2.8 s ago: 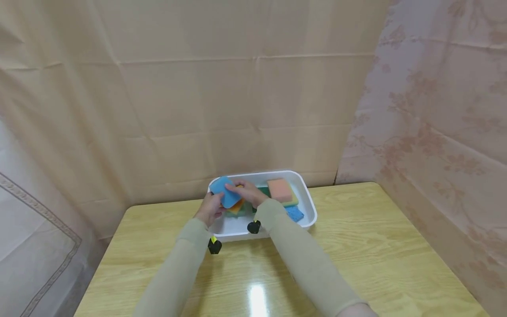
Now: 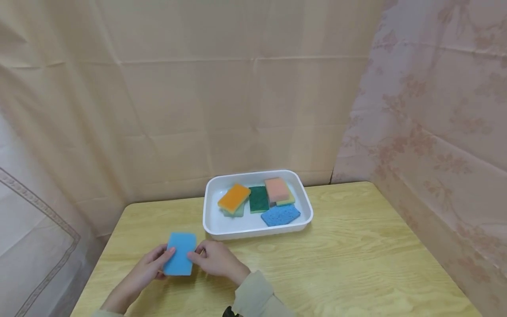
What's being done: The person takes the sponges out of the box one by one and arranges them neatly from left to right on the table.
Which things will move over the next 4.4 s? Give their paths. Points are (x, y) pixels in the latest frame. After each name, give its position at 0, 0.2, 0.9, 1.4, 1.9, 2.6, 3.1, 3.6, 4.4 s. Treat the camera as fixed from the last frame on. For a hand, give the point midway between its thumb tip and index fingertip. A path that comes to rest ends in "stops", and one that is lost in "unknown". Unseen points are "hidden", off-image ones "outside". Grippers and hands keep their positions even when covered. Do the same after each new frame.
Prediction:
smooth blue rectangular sponge: (180, 254) (174, 260) (165, 271) (164, 273) (163, 274) (163, 273) (164, 274) stops
left hand: (176, 247) (170, 252) (160, 262) (161, 261) (158, 266) (158, 271) (158, 270) (158, 264) (201, 223)
right hand: (192, 256) (187, 263) (179, 277) (178, 276) (174, 275) (175, 273) (176, 273) (179, 266) (216, 205)

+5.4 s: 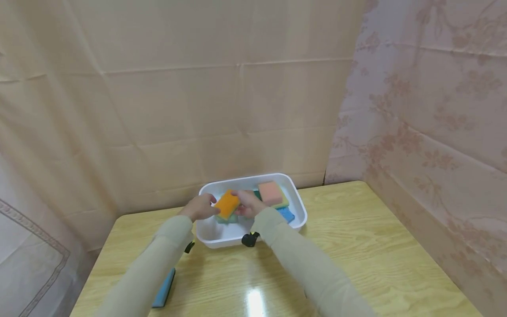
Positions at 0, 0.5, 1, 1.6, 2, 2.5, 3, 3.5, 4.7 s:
orange sponge: (227, 205) (226, 204) (227, 204) (229, 204) (229, 204) (228, 204) (227, 202) (226, 199) (215, 207)
left hand: (218, 208) (218, 203) (218, 202) (221, 203) (221, 203) (221, 202) (219, 201) (219, 198) (206, 208)
right hand: (233, 193) (233, 195) (234, 196) (236, 199) (236, 199) (234, 199) (233, 196) (234, 193) (224, 203)

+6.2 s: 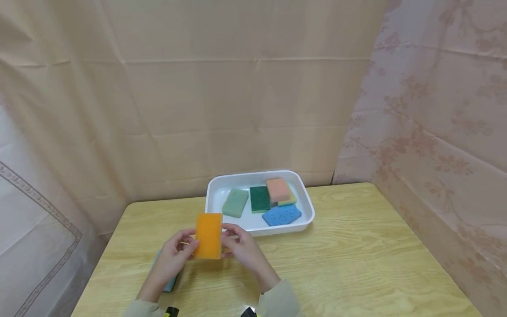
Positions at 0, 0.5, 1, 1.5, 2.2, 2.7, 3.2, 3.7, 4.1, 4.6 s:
orange sponge: (208, 236) (198, 253) (194, 261) (197, 265) (198, 267) stops
left hand: (200, 234) (190, 252) (186, 260) (188, 264) (188, 267) (189, 269) (189, 269) (189, 268) (190, 258) (206, 235)
right hand: (222, 230) (210, 247) (206, 255) (210, 260) (208, 264) (209, 265) (209, 266) (208, 266) (208, 261) (218, 230)

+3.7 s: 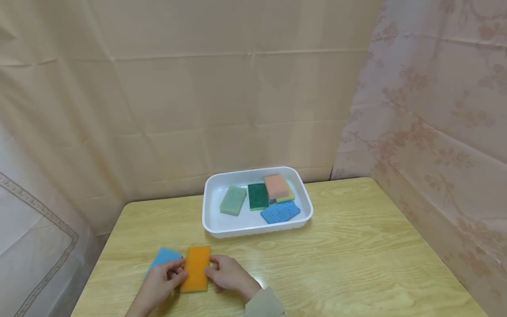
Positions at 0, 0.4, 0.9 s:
left hand: (187, 267) (188, 258) (204, 235)
right hand: (207, 265) (206, 261) (215, 230)

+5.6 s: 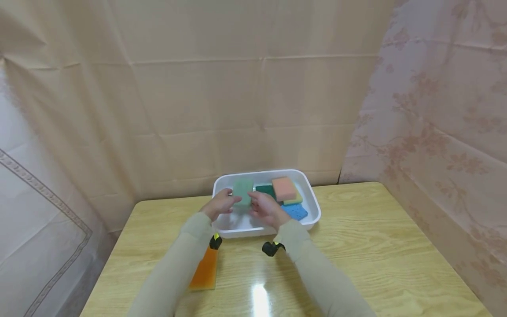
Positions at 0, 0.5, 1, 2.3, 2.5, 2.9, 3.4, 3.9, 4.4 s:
pale green sponge: (242, 192) (244, 189) (242, 190) (236, 212) (234, 214) (234, 225) (237, 241) (239, 251) (239, 257)
left hand: (238, 195) (238, 194) (236, 196) (229, 220) (227, 223) (224, 231) (227, 247) (229, 256) (230, 260)
right hand: (247, 194) (253, 192) (252, 194) (250, 216) (250, 218) (252, 223) (250, 239) (250, 249) (250, 257)

